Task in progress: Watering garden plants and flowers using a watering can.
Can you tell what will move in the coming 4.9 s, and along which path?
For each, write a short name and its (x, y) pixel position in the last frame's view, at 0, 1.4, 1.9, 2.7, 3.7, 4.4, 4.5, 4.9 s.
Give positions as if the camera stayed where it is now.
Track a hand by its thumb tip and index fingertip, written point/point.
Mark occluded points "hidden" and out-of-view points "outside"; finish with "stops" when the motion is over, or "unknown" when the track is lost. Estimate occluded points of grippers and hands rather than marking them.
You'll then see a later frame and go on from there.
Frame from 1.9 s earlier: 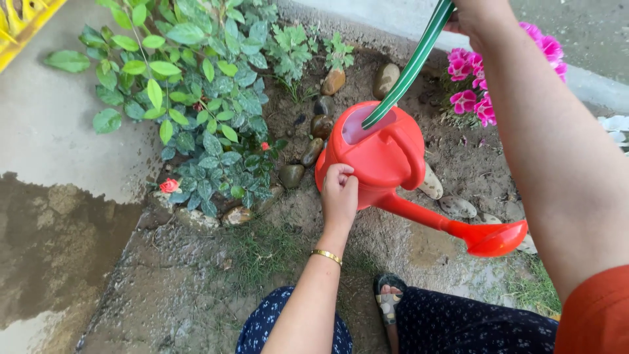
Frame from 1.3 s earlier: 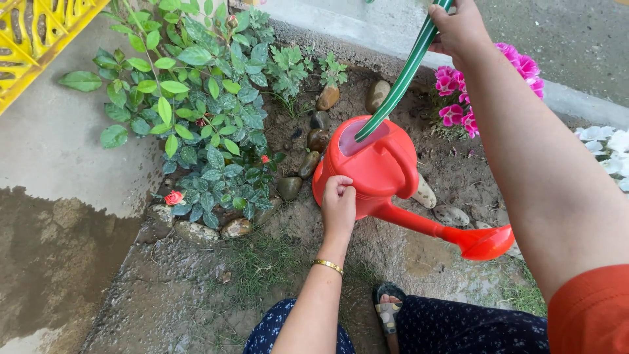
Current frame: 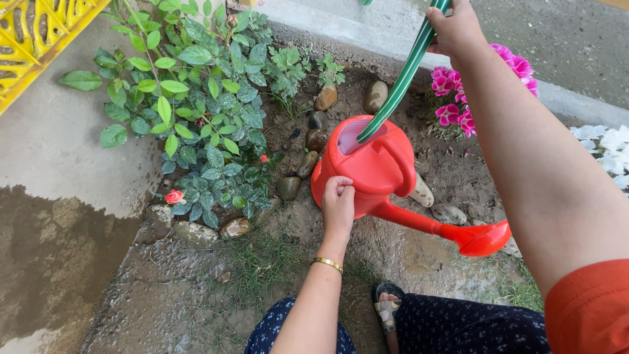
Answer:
right hand: (429, 11)/(435, 5) (429, 10)/(433, 4) (428, 9)/(432, 4) (426, 5)/(432, 8) (428, 8)/(430, 17) (419, 6)/(422, 14) stops

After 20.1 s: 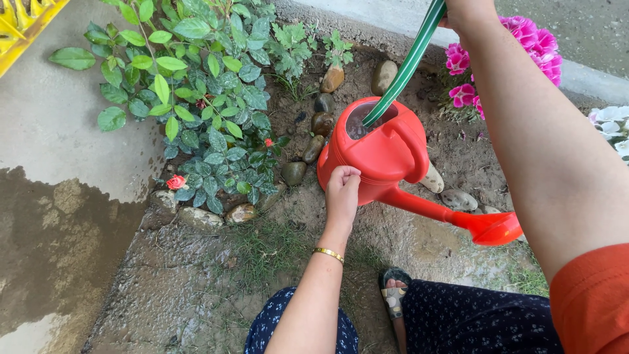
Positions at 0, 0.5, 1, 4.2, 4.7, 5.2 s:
green garden hose: (414, 58) (413, 57) (414, 55) hidden hidden (407, 32)

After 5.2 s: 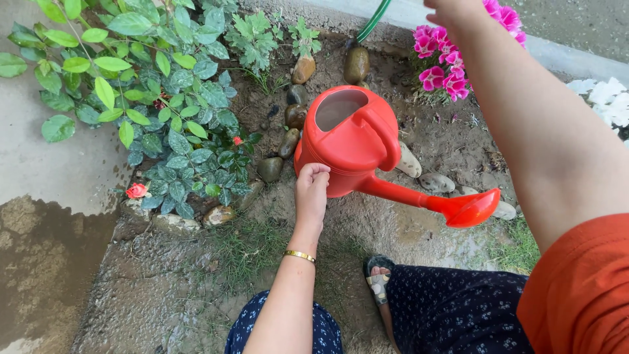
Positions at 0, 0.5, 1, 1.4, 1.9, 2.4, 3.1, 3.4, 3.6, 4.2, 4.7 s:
red plastic watering can: (351, 144) (351, 144) (351, 144) (356, 145) (348, 147) (334, 199) outside outside outside hidden hidden
left hand: (325, 174)/(328, 170) (322, 174)/(325, 170) (353, 140)/(357, 121) (371, 156)/(371, 153) (361, 166)/(359, 166) (357, 211)/(352, 212) outside outside outside unknown

